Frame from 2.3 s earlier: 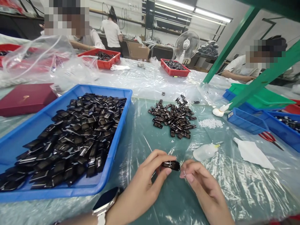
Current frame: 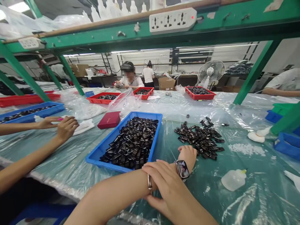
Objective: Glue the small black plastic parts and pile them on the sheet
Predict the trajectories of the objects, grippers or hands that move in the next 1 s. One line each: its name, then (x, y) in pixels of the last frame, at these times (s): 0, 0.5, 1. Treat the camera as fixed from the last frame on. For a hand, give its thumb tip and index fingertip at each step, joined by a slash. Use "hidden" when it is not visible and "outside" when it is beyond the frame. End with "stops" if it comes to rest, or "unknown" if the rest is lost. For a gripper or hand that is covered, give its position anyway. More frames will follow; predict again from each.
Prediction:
right hand: (148, 188)/(141, 168) (171, 198)/(166, 180) unknown

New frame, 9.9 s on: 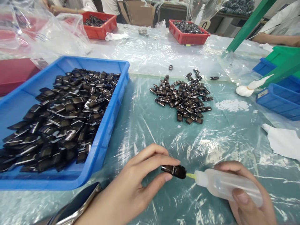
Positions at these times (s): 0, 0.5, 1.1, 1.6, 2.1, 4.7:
translucent glue bottle with yellow nozzle: (228, 186) (229, 187) (230, 182) (230, 156) (214, 144) (205, 145)
small black plastic part: (175, 171) (174, 170) (166, 158) (158, 147) (162, 156) (153, 106)
left hand: (167, 173)/(183, 168) (167, 172)/(183, 165) (161, 161)/(172, 150) (156, 150)/(165, 143) (161, 159)/(171, 150) (171, 166)/(176, 172)
right hand: (229, 181)/(218, 170) (238, 185)/(220, 172) (240, 174)/(223, 168) (216, 157)/(219, 144) (181, 173)/(172, 161) (205, 152)/(201, 140)

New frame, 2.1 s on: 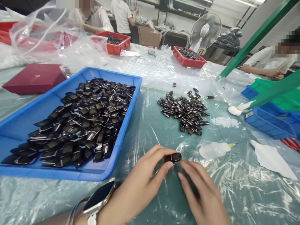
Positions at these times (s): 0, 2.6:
translucent glue bottle with yellow nozzle: (214, 150) (205, 155)
small black plastic part: (173, 157) (165, 116)
left hand: (171, 161)/(180, 154) (178, 168)/(181, 175)
right hand: (185, 177)/(178, 165) (206, 160)/(202, 150)

